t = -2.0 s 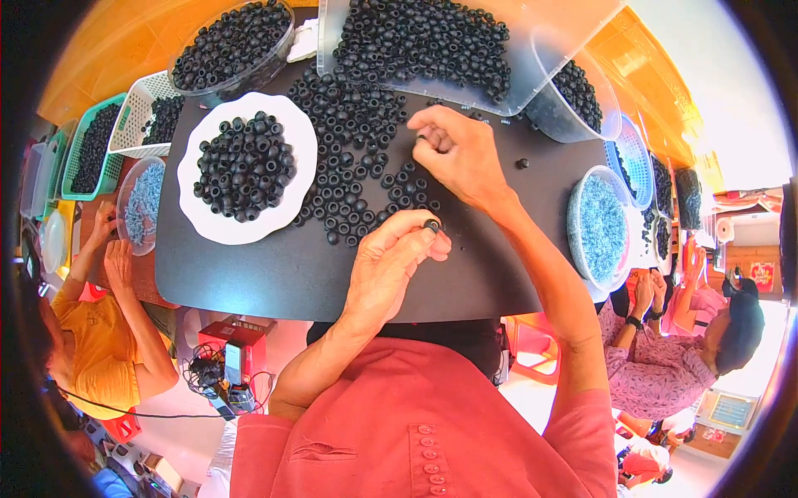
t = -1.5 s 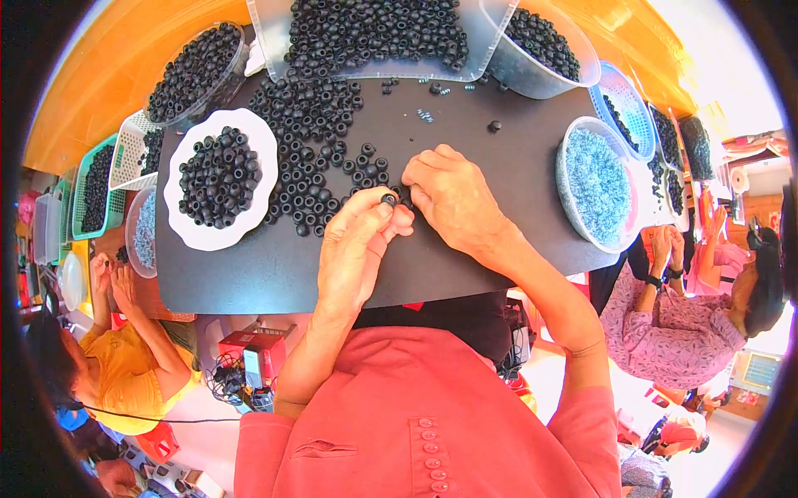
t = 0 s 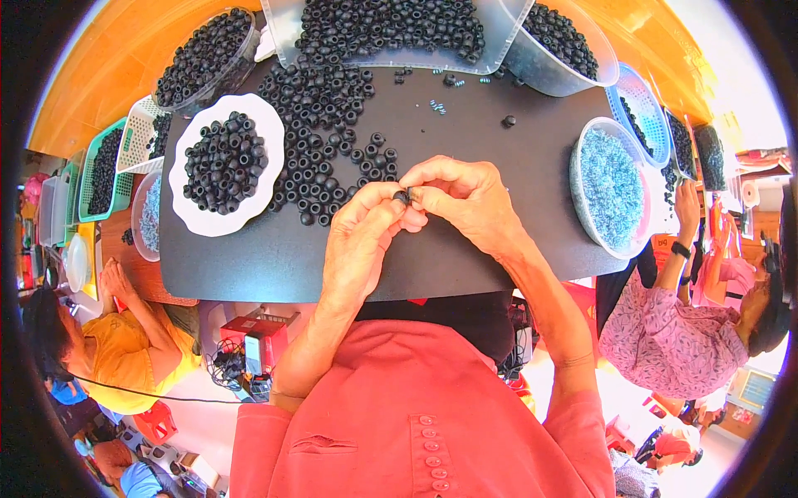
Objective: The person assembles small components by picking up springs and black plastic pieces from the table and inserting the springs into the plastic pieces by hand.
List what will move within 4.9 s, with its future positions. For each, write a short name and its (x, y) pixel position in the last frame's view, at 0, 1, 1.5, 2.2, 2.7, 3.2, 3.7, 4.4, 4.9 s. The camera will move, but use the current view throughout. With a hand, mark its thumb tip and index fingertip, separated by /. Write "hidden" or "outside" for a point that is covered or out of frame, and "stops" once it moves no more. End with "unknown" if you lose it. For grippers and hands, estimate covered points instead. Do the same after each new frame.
black plastic bead housing: hidden hidden hidden hidden hidden hidden (371, 77) (393, 173) (364, 177)
left hand: (392, 203)/(408, 196) (395, 202)/(409, 188) (398, 202)/(412, 186) (386, 197)/(403, 182) (388, 199)/(403, 186) (391, 196)/(412, 188) (400, 203)/(419, 198) (374, 183)/(381, 166) (348, 182)/(366, 168)
right hand: (415, 195)/(405, 186) (412, 195)/(406, 181) (414, 200)/(408, 180) (404, 201)/(400, 175) (407, 202)/(402, 176) (566, 39)/(576, 21) (381, 82)/(372, 70) (400, 187)/(390, 163) (387, 131)/(375, 121)

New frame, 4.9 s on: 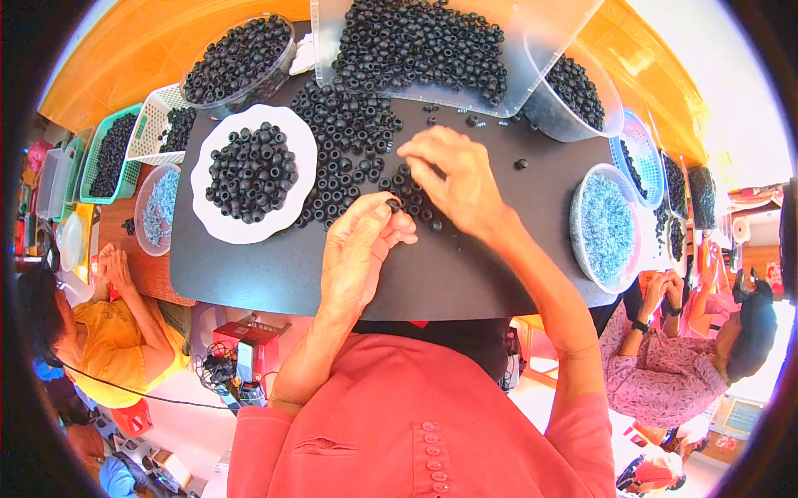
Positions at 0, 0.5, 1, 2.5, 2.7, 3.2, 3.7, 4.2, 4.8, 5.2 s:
black plastic bead housing: (393, 205) (395, 213) (415, 221) (433, 240) (425, 230) (442, 238) (446, 233) (447, 235) (449, 240) hidden
small bluish metal spring: hidden (390, 139) (433, 223) hidden hidden hidden hidden hidden hidden hidden
small black plastic plunger: hidden hidden hidden (430, 125) (435, 206) (451, 236) (452, 232) hidden hidden hidden
left hand: (378, 208)/(395, 197) (391, 217)/(402, 206) (409, 228)/(423, 210) (424, 243)/(437, 237) (419, 235)/(430, 225) (436, 244)/(449, 234) (438, 241)/(451, 229) (435, 241)/(449, 227) (436, 240)/(447, 233) (434, 241)/(452, 235)
right hand: (416, 164)/(406, 153) (404, 149)/(403, 141) (432, 217)/(420, 215) (433, 134)/(426, 122) (445, 205)/(437, 201) (459, 241)/(453, 234) (456, 239)/(452, 221) (448, 244)/(452, 221) (447, 245)/(453, 224) (584, 103)/(593, 91)

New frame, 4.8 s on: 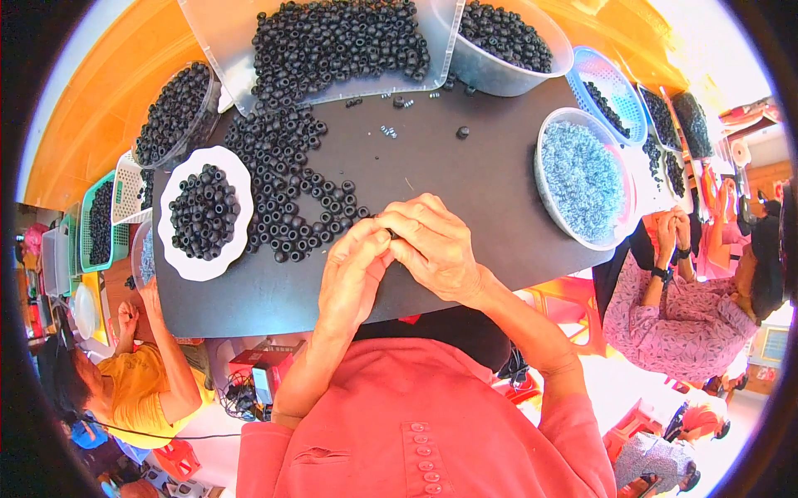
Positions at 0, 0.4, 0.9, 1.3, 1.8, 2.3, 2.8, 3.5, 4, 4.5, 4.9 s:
black plastic bead housing: (463, 132) (463, 132) (463, 132) (463, 132) (463, 132) (417, 172) (396, 202) (394, 209) (384, 207) (374, 206) (386, 217)
small bluish metal spring: hidden hidden hidden hidden hidden hidden hidden hidden (389, 117) (399, 155) (392, 211)
left hand: (378, 236)/(390, 225) (376, 237)/(395, 226) (384, 236)/(402, 233) (389, 237)/(405, 236) (386, 237)/(404, 232) (382, 228)/(394, 221) (378, 204)/(387, 189) (374, 209)/(386, 199) unknown
right hand: (391, 238)/(386, 216) (512, 46)/(519, 30) (458, 104)/(457, 97) (405, 115)/(407, 108) (450, 103)/(446, 96) (421, 183)/(420, 168) (402, 214)/(397, 193) (401, 216)/(394, 197) (402, 115)/(394, 106) (408, 159)/(401, 154) (403, 216)/(392, 204)

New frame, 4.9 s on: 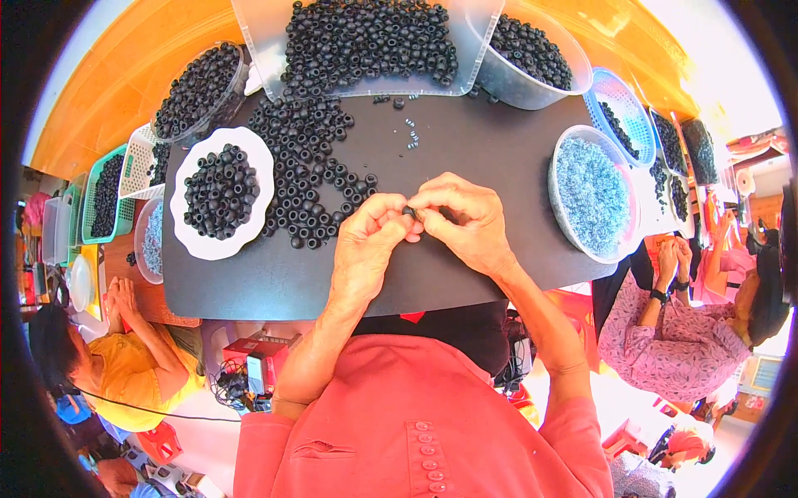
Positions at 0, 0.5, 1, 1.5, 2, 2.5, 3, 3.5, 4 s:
black plastic bead housing: (408, 213) (389, 206) (389, 217) (390, 221) (385, 214) (401, 220) stops
small bluish metal spring: (413, 208) (386, 202) (385, 214) (386, 218) (383, 212) hidden hidden hidden hidden
small black plastic plunger: hidden hidden hidden (384, 102) (397, 177) (406, 217) (406, 222) (411, 216) hidden
left hand: (402, 216)/(408, 205) (383, 213)/(387, 201) (382, 226)/(384, 212) (381, 227)/(387, 215) (379, 221)/(385, 207) (396, 227)/(402, 217) stops
right hand: (423, 214)/(415, 201) (400, 207)/(388, 192) (388, 204)/(378, 192) (393, 105)/(386, 100) (407, 183)/(394, 173) (414, 219)/(403, 213) (418, 222)/(408, 213) (418, 231)/(407, 209) (408, 237)/(407, 207)

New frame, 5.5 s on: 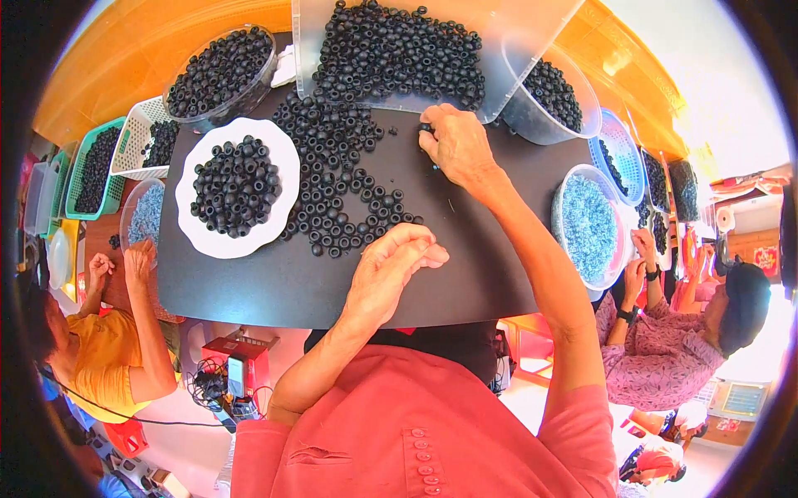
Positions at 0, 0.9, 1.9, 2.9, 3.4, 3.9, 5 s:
black plastic bead housing: (425, 127) (424, 231) (423, 235) (422, 230) (409, 227) (416, 229) (423, 235)
small bluish metal spring: hidden hidden (431, 151) (419, 229) (409, 226) (418, 229) hidden
small black plastic plunger: (393, 131) (393, 131) (393, 131) (393, 131) (393, 131) (408, 131) (425, 233)
left hand: (422, 242)/(433, 242) (417, 238)/(417, 219) (415, 238)/(424, 232) (416, 239)/(418, 220) (400, 233)/(411, 225) (415, 237)/(420, 222) (412, 240)/(426, 228)
right hand: (425, 135)/(428, 121) (431, 235)/(429, 223) (436, 148)/(440, 140) (429, 233)/(429, 222) (428, 169)/(422, 160) (414, 137)/(408, 125) (429, 238)/(425, 223)

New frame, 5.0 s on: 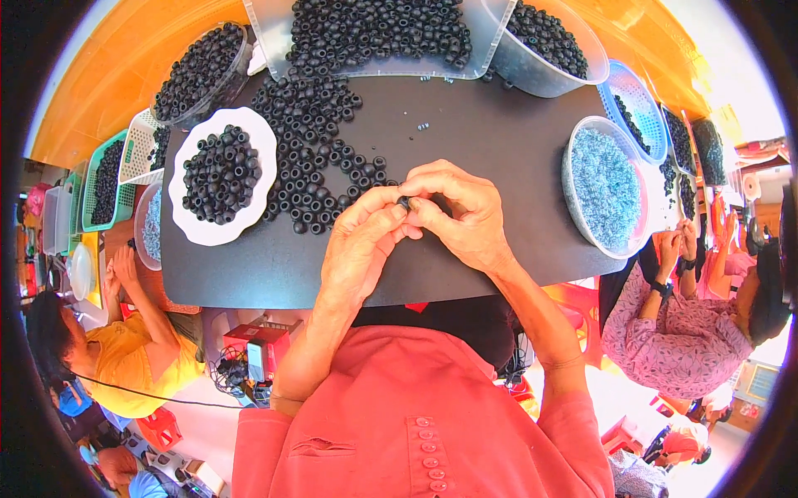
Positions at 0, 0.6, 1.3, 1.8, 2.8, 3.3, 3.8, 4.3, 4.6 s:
small black plastic piece: hidden hidden hidden hidden hidden hidden (376, 116) (387, 185) (387, 191)
left hand: (395, 209)/(411, 194) (398, 211)/(411, 201) (393, 209)/(410, 196) (394, 210)/(408, 201) (386, 203)/(419, 206) (395, 204)/(420, 208) (397, 206)/(411, 201) (393, 195)/(388, 167) (394, 200)/(392, 180)
right hand: (414, 206)/(406, 189) (421, 207)/(411, 197) (412, 216)/(406, 190) (409, 213)/(400, 187) (540, 75)/(544, 58) (432, 87)/(424, 74) (381, 125)/(375, 112) (398, 182)/(391, 176) (401, 187)/(401, 181)

